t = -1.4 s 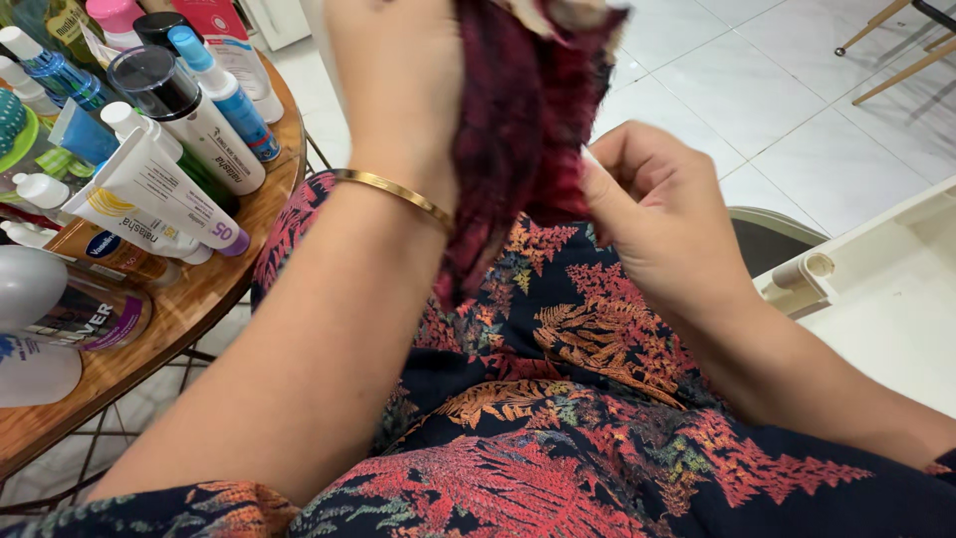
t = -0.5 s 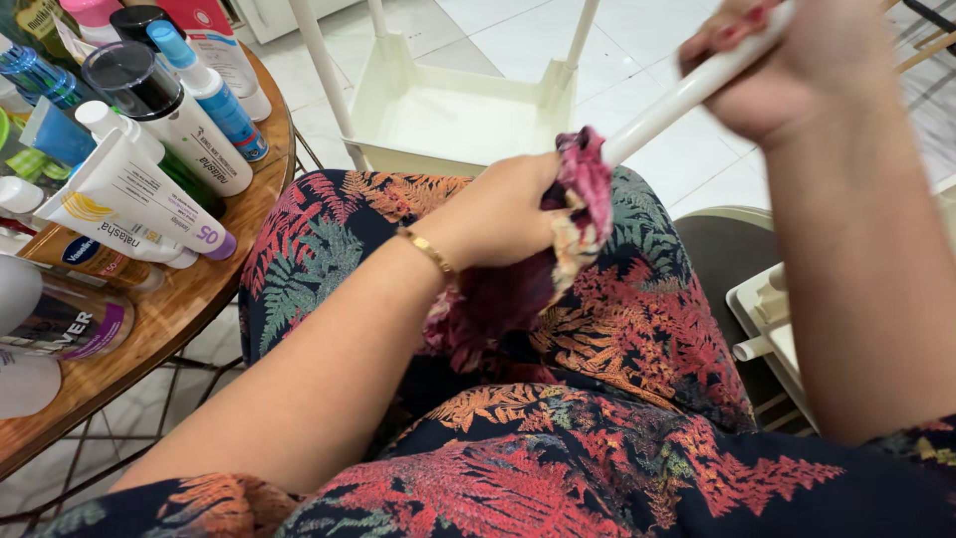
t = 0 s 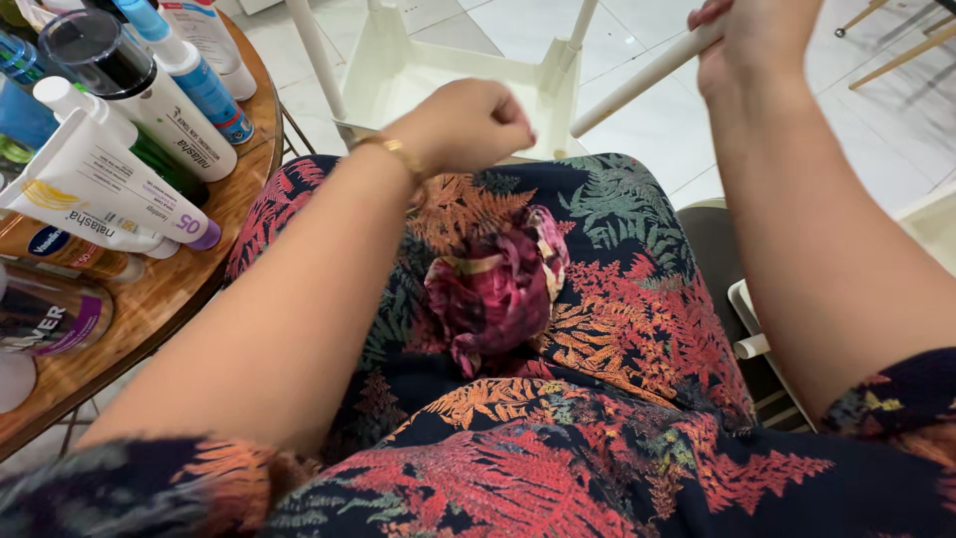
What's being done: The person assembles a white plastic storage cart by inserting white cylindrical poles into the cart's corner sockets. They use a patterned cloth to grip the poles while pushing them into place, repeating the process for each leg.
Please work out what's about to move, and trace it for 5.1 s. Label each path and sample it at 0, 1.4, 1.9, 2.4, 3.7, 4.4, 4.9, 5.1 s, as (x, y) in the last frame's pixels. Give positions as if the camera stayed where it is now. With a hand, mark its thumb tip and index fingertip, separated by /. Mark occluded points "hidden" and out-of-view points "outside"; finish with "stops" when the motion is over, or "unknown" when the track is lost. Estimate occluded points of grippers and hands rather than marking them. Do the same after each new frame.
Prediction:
white plastic pole: hidden (574, 76) (531, 73) (524, 74) (524, 68) (522, 69) (519, 83) (520, 81)
white plastic storage cart: (456, 93) (419, 90) (420, 92) (410, 96) (412, 91) (413, 94) (423, 90) (424, 94)
left hand: (522, 150)/(511, 147) (474, 164)/(466, 158) (499, 175)/(491, 162) (495, 182)/(491, 167) (495, 184)/(492, 171) stops

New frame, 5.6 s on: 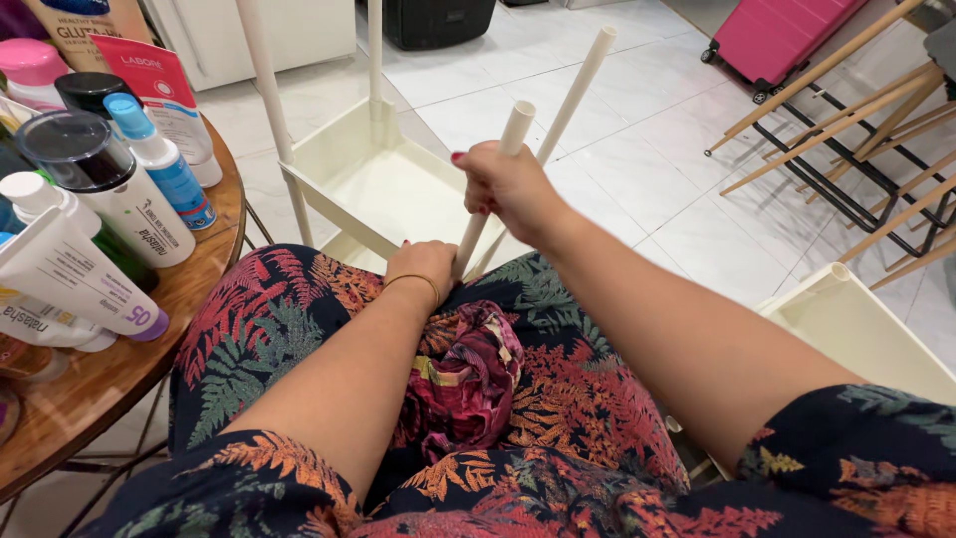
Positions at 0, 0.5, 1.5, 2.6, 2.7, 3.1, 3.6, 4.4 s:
white plastic storage cart: (396, 191) (399, 193) (399, 190) (400, 193) (399, 191) (415, 191) (415, 185) (409, 185)
right hand: (462, 156)/(490, 177) (451, 175)/(482, 185) (470, 110)/(489, 150) (462, 121)/(481, 156) (458, 135)/(477, 166) (467, 131)/(476, 162) (471, 144)/(472, 171) (453, 169)/(466, 191)

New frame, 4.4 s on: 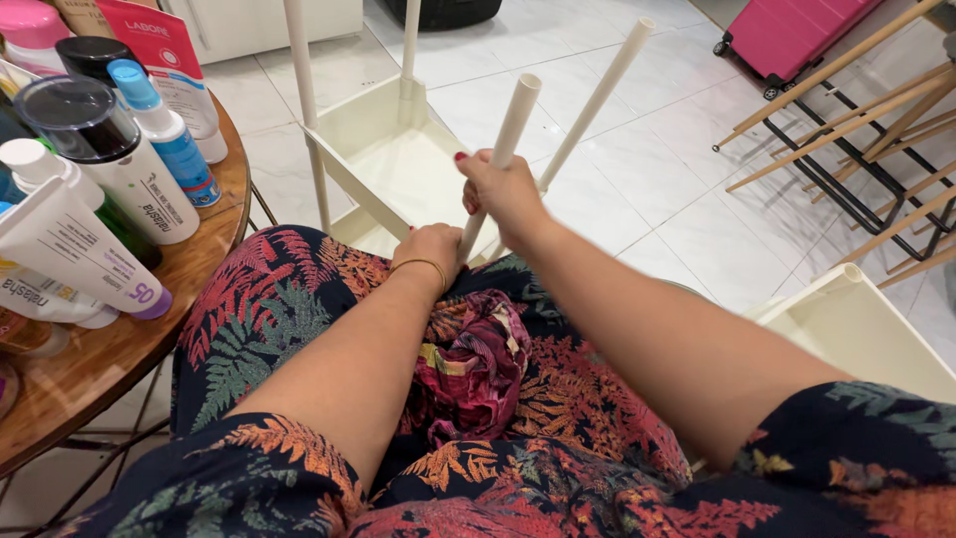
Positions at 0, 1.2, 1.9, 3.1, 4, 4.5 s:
maroon patterned cloth: (472, 365) (472, 365) (472, 365) (472, 365) (457, 386) (518, 311)
white plastic pole: (496, 170) (501, 162) (496, 159) (508, 137) (469, 110) (469, 110)
white plastic storage cart: (415, 172) (421, 170) (424, 170) (448, 162) (470, 163) (470, 163)
white plastic tray: (863, 336) (863, 336) (863, 336) (863, 336) (863, 336) (918, 499)
left hand: (458, 264)/(459, 253) (483, 230)/(464, 224) (483, 222)/(464, 220) (484, 200)/(469, 200) (472, 375)/(464, 344) (538, 235)/(538, 247)
right hand: (462, 156)/(474, 180) (494, 68)/(491, 109) (477, 70)/(486, 110) (501, 111)/(512, 104) (699, 418)/(699, 408) (714, 463)/(726, 444)

